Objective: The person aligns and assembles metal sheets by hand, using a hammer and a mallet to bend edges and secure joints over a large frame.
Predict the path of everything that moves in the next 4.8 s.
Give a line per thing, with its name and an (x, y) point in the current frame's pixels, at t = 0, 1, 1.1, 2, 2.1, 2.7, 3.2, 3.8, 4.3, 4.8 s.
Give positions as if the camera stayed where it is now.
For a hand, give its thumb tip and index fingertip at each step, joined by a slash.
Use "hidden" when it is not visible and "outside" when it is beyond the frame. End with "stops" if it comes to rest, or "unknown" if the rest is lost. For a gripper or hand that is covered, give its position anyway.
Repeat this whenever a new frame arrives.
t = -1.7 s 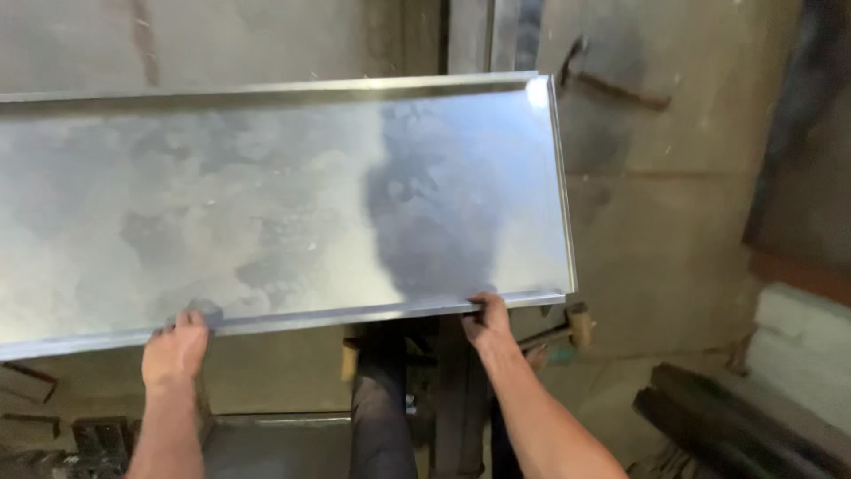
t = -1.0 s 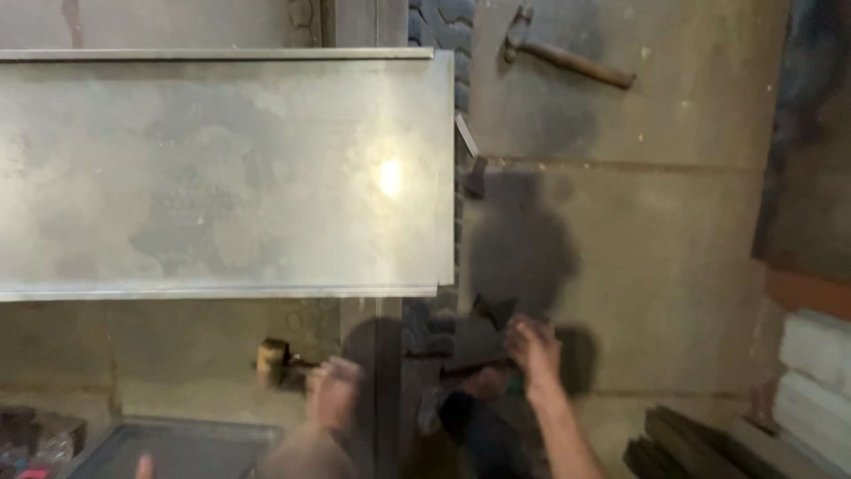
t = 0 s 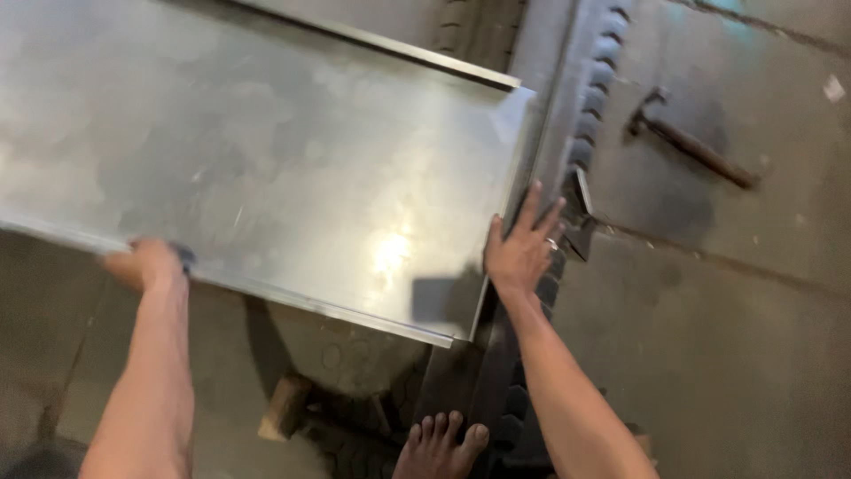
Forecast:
long metal sheet with folded edges: (239, 153) (232, 171) stops
ball-peen hammer with wooden handle: (686, 146) (686, 146) (686, 146) (656, 220) (649, 232) outside outside outside outside (475, 411)
wide-blade steel chisel: (573, 397) (573, 397) (573, 397) (573, 397) (573, 397) (569, 399) (586, 389) (455, 328) (466, 328) hidden
left hand: (425, 396)/(423, 370) (558, 209)/(531, 139) (555, 212)/(543, 145) (546, 206)/(545, 151) (546, 207)/(547, 151) (562, 404)/(562, 393) (575, 403)/(569, 384) (468, 329)/(452, 327) (475, 334)/(466, 337) (475, 337)/(467, 330)
right hand: (498, 227)/(537, 193) (612, 238)/(644, 222) (629, 209)/(669, 176) (652, 248)/(665, 252) (643, 259)/(673, 259) outside outside (550, 456)/(552, 353) outside/(528, 404) (498, 434)/(460, 356)

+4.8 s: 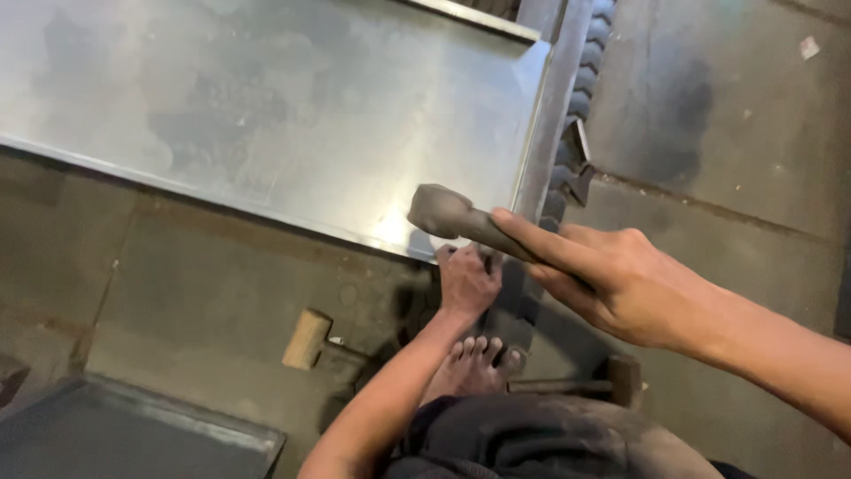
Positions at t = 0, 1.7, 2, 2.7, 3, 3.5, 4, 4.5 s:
long metal sheet with folded edges: (259, 106) (259, 106) (259, 106) (259, 106) (286, 122) (250, 95) (270, 105) (274, 105)
ball-peen hammer with wooden handle: (532, 247) outside (608, 217) (570, 262) (548, 295) stops
wide-blade steel chisel: hidden (546, 59) (460, 213) hidden hidden hidden hidden hidden
left hand: (500, 258)/(492, 254) (557, 65)/(540, 86) (468, 224)/(468, 218) (408, 301)/(405, 297) (415, 279)/(406, 273) (416, 245)/(411, 236) (418, 249)/(410, 237) (478, 269)/(475, 257)
right hand: (544, 283)/(513, 218) (607, 24)/outside (597, 220)/(619, 188) (563, 231)/(565, 230) (504, 237)/(516, 244) (518, 213)/(524, 224) (492, 228)/(502, 250) (505, 224)/(505, 253)

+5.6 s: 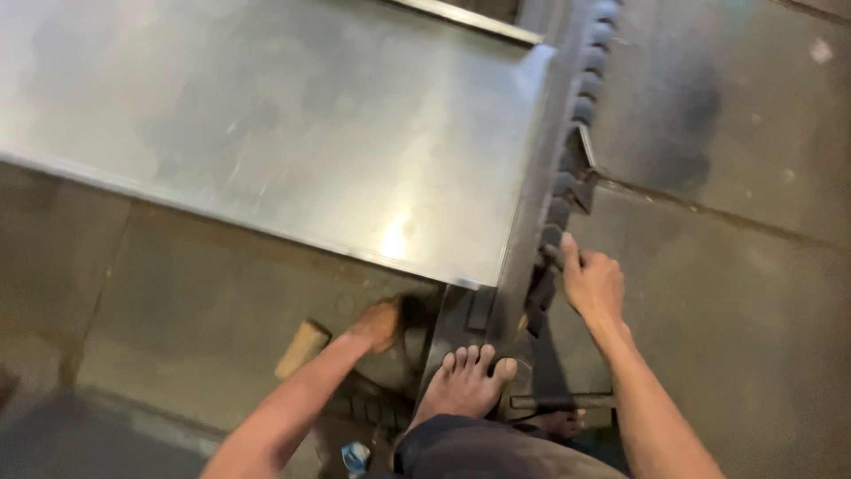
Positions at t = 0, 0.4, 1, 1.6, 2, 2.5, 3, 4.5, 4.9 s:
wide-blade steel chisel: (406, 314) (335, 165) (482, 81) (524, 49) stops
left hand: (398, 326)/(403, 308) (356, 163)/(356, 165) (477, 80)/(483, 63) (532, 57)/(541, 28) stops
right hand: (565, 235)/(578, 266) (521, 177)/(547, 155) (525, 156)/(543, 119) (523, 155)/(542, 122) (524, 154)/(541, 122) (523, 155)/(541, 123) (522, 158)/(540, 127) (563, 215)/(581, 227) (523, 297)/(549, 305)

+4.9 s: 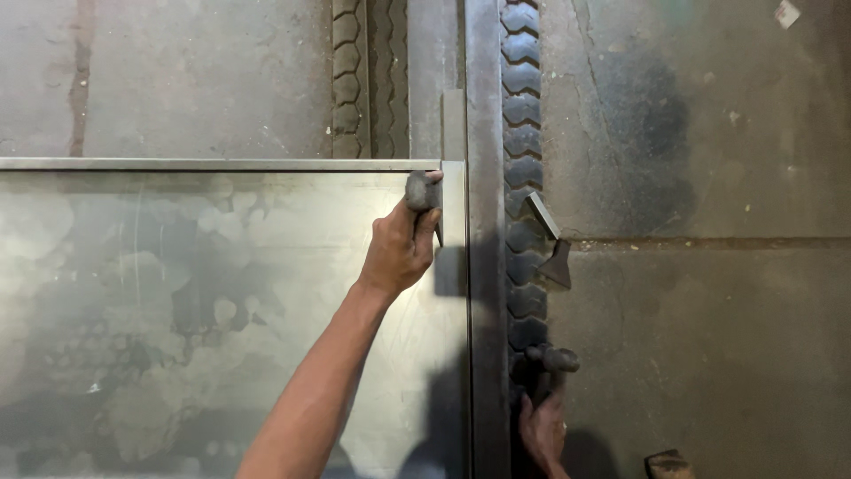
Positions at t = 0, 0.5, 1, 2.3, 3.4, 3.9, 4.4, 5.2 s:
ball-peen hammer with wooden handle: (545, 386) (595, 342) (549, 260) (528, 384) (835, 473) (551, 456) outside outside
wide-blade steel chisel: (427, 204) (439, 209) (445, 195) (415, 269) (431, 268) (422, 277) (422, 338) (436, 339)
left hand: (436, 209)/(436, 173) (447, 217)/(435, 172) (453, 197)/(440, 151) (427, 278)/(423, 245) (437, 279)/(421, 237) (433, 291)/(424, 274) (429, 345)/(422, 325) (442, 348)/(426, 306)
right hand: (523, 393)/(555, 390) (603, 342)/(603, 344) (545, 226)/(550, 267) (493, 378)/(514, 372) (526, 361)/(556, 359) (556, 428)/(542, 435) outside (543, 422)/(568, 440)

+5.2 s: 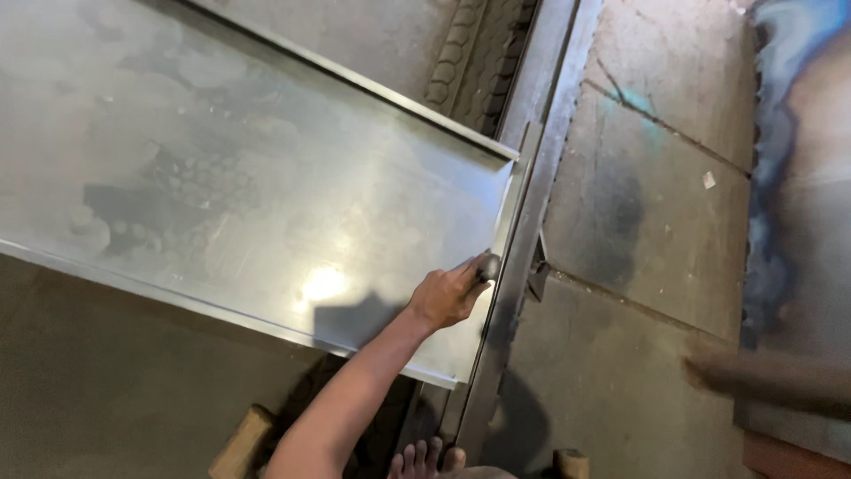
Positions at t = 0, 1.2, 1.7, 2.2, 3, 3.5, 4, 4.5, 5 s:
ball-peen hammer with wooden handle: (771, 379) (516, 332) (691, 396) (552, 403) (600, 465) (617, 462) (569, 439) outside outside
wide-blade steel chisel: (484, 271) (460, 312) (464, 310) (463, 318) (457, 339) stops
left hand: (485, 280)/(487, 245) (463, 319)/(455, 292) (468, 322)/(460, 293) (469, 326)/(461, 298) (458, 349)/(459, 319) (455, 349)/(449, 320) (461, 358)/(448, 327) (465, 345)/(443, 355) (465, 343)/(443, 353)
right hand: (580, 307)/(581, 333) (493, 321)/(506, 324) (627, 396)/(633, 393) (532, 377)/(533, 396) (590, 453)/(588, 477) outside/(603, 396) (537, 431)/(535, 369) outside/(597, 386) outside/(593, 393)

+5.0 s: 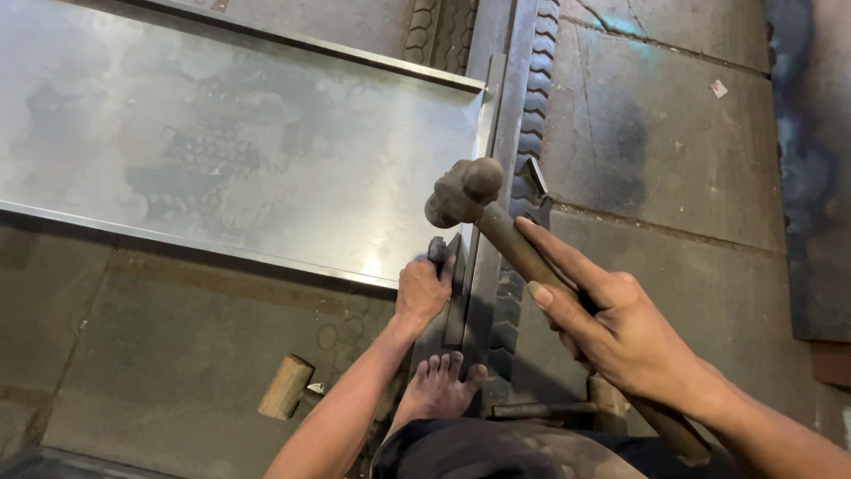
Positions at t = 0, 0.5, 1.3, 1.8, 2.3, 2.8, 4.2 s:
ball-peen hammer with wooden handle: (556, 293) (508, 292) (601, 168) (587, 97) (582, 48) (567, 60) (545, 150)
wide-blade steel chisel: (443, 255) (457, 259) (462, 220) (467, 182) (475, 142) (480, 110) (469, 146)
left hand: (454, 256)/(438, 271) (462, 261)/(451, 272) (468, 226)/(457, 235) (477, 184)/(464, 196) (481, 137)/(470, 153) (484, 115)/(472, 128) (485, 145)/(472, 160)
right hand: (527, 290)/(517, 216) (482, 287)/(461, 222) (599, 200)/(581, 137) (595, 100)/(584, 69) (575, 47)/(562, 25) (555, 37)/(552, 38) (523, 111)/(521, 117)

